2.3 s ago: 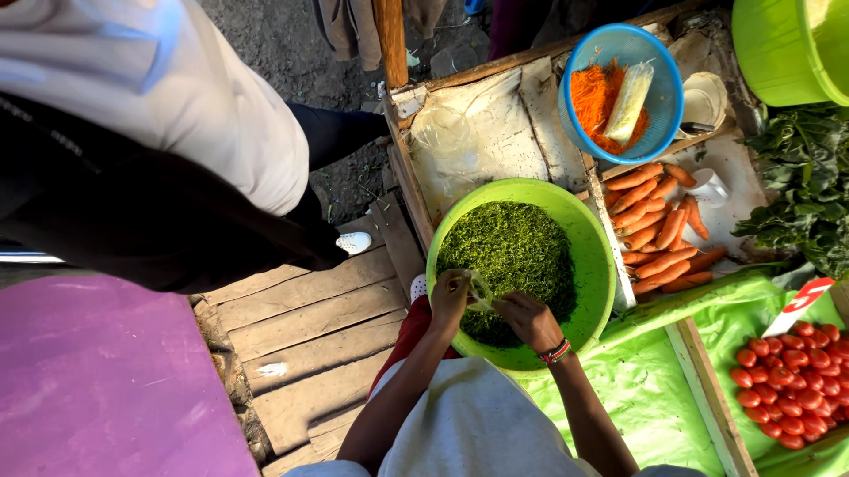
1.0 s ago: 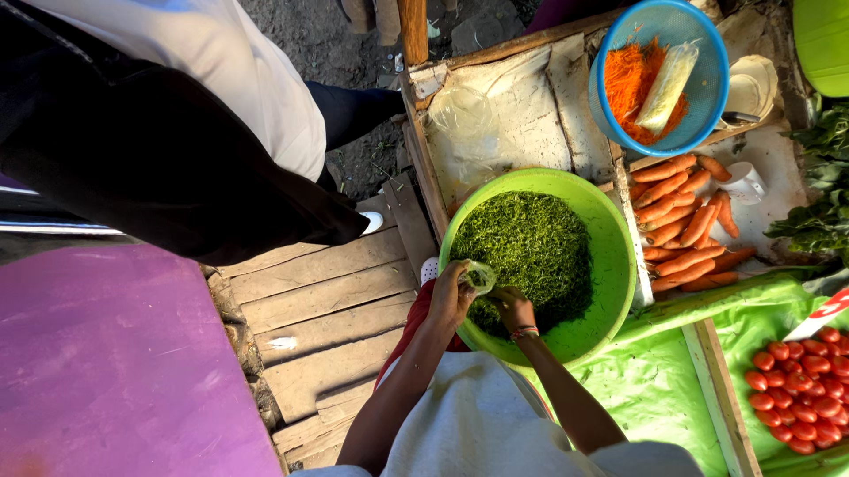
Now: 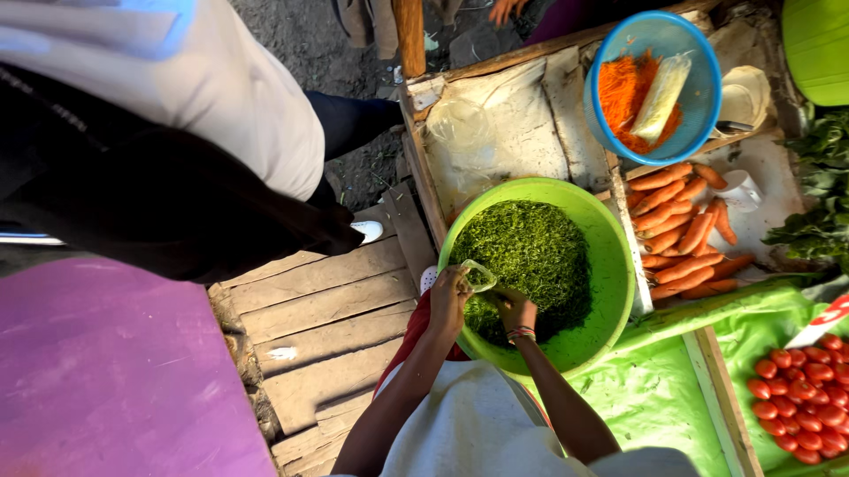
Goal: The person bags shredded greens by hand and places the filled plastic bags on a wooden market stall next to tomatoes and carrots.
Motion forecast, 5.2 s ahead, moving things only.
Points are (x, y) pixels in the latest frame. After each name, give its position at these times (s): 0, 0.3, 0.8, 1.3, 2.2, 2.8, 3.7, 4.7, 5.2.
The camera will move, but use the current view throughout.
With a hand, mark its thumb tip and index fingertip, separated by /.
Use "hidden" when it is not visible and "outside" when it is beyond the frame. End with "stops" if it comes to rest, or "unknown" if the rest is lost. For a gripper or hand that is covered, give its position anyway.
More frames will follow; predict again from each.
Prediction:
clear plastic bag of shredded greens: (478, 277) (498, 283) (479, 284) (476, 285) (499, 300) (517, 304) (525, 312) (525, 302) (520, 313)
left hand: (463, 270)/(462, 273) (483, 273)/(482, 272) (507, 295)/(508, 291) (515, 300)/(517, 295) (500, 288)/(497, 284) (506, 291)/(503, 288) (509, 300)/(504, 297) (504, 292)/(499, 289) (501, 296)/(498, 294)
right hand: (496, 297)/(497, 287) (541, 311)/(544, 301) (515, 302)/(526, 289) (522, 299)/(554, 264) (497, 330)/(501, 308) (533, 325)/(534, 319) (551, 305)/(550, 298) (545, 326)/(549, 306) (553, 331)/(552, 322)

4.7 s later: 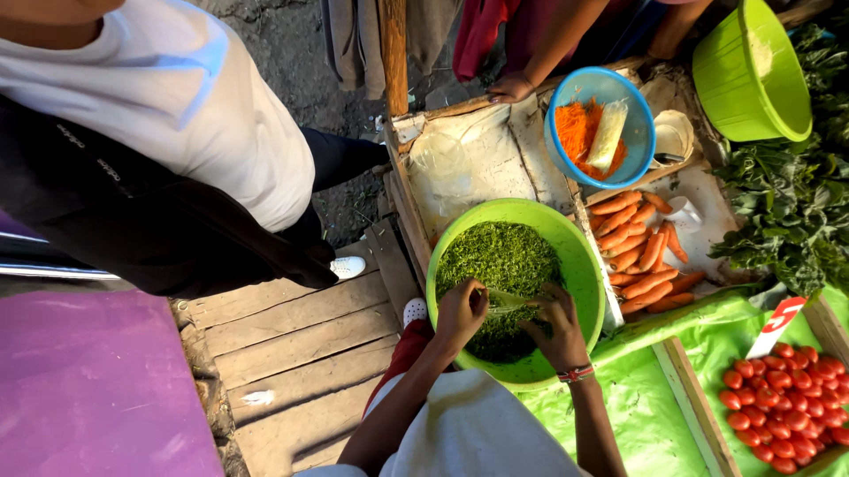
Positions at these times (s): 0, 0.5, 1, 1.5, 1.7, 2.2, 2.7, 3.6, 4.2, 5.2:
clear plastic bag of shredded greens: (507, 303) (503, 311) (498, 311) (506, 317) (509, 316) (508, 314) (535, 305) (518, 314) (510, 311) (500, 335)
left hand: (488, 295)/(483, 292) (485, 298)/(482, 297) (482, 300)/(479, 298) (489, 306)/(485, 305) (493, 305)/(489, 304) (497, 311)/(493, 308) (490, 308)/(498, 316) (505, 306)/(502, 323) (494, 302)/(485, 312) (497, 282)/(492, 298)
right hand: (527, 326)/(529, 306) (534, 323)/(532, 315) (530, 324)/(532, 308) (530, 308)/(529, 299) (548, 316)/(547, 310) (511, 310)/(516, 300) (554, 299)/(552, 294) (539, 313)/(538, 307) (534, 314)/(537, 320) (537, 294)/(532, 305)

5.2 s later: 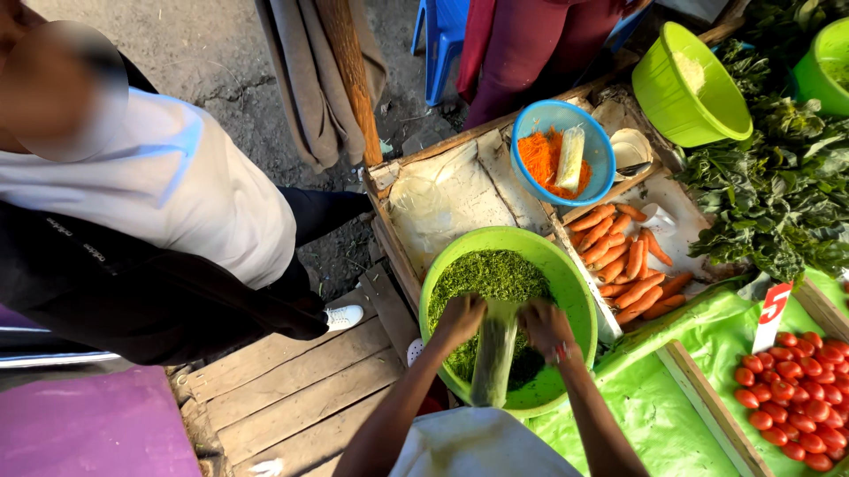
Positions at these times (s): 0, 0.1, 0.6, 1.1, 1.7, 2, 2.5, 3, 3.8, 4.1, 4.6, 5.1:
clear plastic bag of shredded greens: (495, 355) (501, 321) (541, 307) (573, 161) (589, 342) (638, 186) (621, 263) (621, 279) (549, 325) (557, 305) (547, 327) (521, 359)
left hand: (485, 302)/(482, 319) (494, 264)/(483, 279) (531, 234)/(525, 227) (545, 234)/(537, 230) (549, 240)/(545, 236) (551, 239)/(547, 232) (550, 243)/(545, 240) (554, 231)/(568, 229) (562, 298)/(574, 284) (543, 294)/(550, 293) (529, 314)/(540, 308) (549, 346)/(560, 347)
right hand: (524, 309)/(522, 321) (531, 270)/(532, 275) (585, 237)/(588, 232) (607, 244)/(607, 239) (608, 243)/(612, 236) (609, 246)/(614, 250) (607, 253)/(605, 241) (613, 252)/(600, 248) (586, 288)/(595, 286) (566, 309)/(577, 295) (557, 326)/(559, 319) (558, 345)/(554, 337)

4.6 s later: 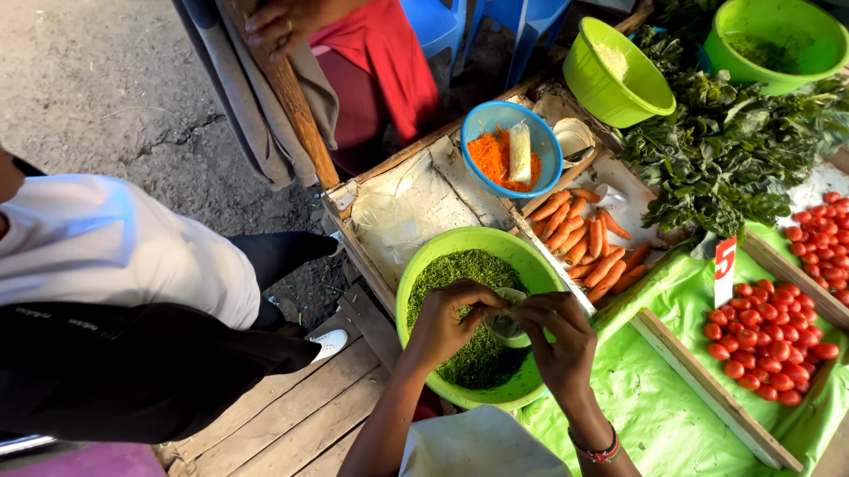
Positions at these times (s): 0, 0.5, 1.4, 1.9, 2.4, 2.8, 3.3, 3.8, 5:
clear plastic bag of shredded greens: (511, 319) (493, 355) (522, 326) (509, 345) (521, 334) (543, 326) (545, 301) (555, 295) (538, 307)
left hand: (493, 310)/(501, 302) (515, 337)/(524, 335) (516, 323)/(510, 312) (503, 330)/(512, 315) (509, 326)/(518, 310) (536, 326)/(538, 311) (545, 270)/(549, 257) (540, 270)/(543, 256) (547, 277)/(537, 269)
right hand: (520, 317)/(521, 310) (527, 335)/(522, 328) (523, 331)/(537, 315) (515, 338)/(527, 318) (531, 330)/(531, 317) (553, 325)/(557, 326) (590, 294)/(573, 264) (602, 342)/(576, 299) (557, 293)/(554, 278)

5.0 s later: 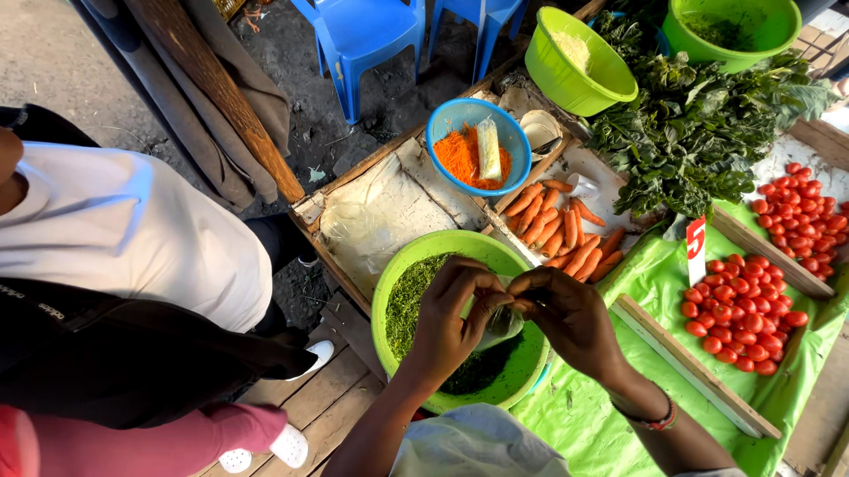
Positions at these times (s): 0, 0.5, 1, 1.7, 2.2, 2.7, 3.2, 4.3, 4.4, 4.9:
clear plastic bag of shredded greens: (500, 325) (495, 324) (484, 304) (487, 323) (484, 311) (471, 311) (473, 320) (472, 344) (473, 342) (478, 320)
left hand: (505, 295)/(493, 288) (494, 295)/(487, 289) (462, 278)/(461, 270) (492, 300)/(483, 285) (489, 303)/(484, 289) (484, 298)/(472, 293) (474, 306)/(471, 294) (483, 306)/(475, 296) (478, 310)/(476, 298) (469, 309)/(468, 302)
right hand: (520, 306)/(516, 291) (515, 304)/(515, 298) (503, 300)/(498, 292) (497, 307)/(496, 293) (501, 298)/(495, 289) (492, 305)/(496, 276) (493, 301)/(493, 288) (500, 304)/(501, 296) (500, 306)/(500, 301) (511, 305)/(513, 305)

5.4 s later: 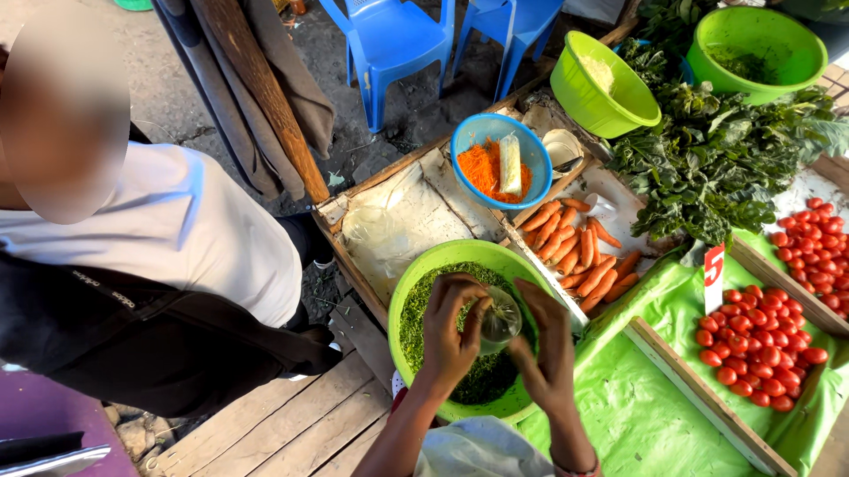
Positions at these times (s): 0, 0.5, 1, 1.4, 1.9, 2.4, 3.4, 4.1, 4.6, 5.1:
clear plastic bag of shredded greens: (496, 319) (571, 329) (578, 362) (642, 401) (625, 368) (607, 372) (607, 356) stops
empty clear plastic bag: hidden hidden hidden hidden hidden hidden (377, 229) (396, 244) (428, 274) (475, 311)
left hand: (489, 298)/(484, 291) (519, 311)/(508, 277) (597, 380)/(584, 324) (658, 409)/(634, 349) (634, 406)/(609, 376) (627, 375)/(612, 358) (393, 249)/(389, 246) (396, 244)/(397, 239) (423, 268)/(422, 265) (442, 263)/(430, 276)
right hand: (508, 337)/(529, 291) (591, 339)/(601, 315) (556, 390)/(602, 349) (618, 402)/(654, 392) (618, 370)/(636, 350) (598, 378)/(623, 355) (486, 302)/(489, 299) (437, 282)/(447, 275) (441, 290)/(452, 280) (530, 350)/(528, 347)

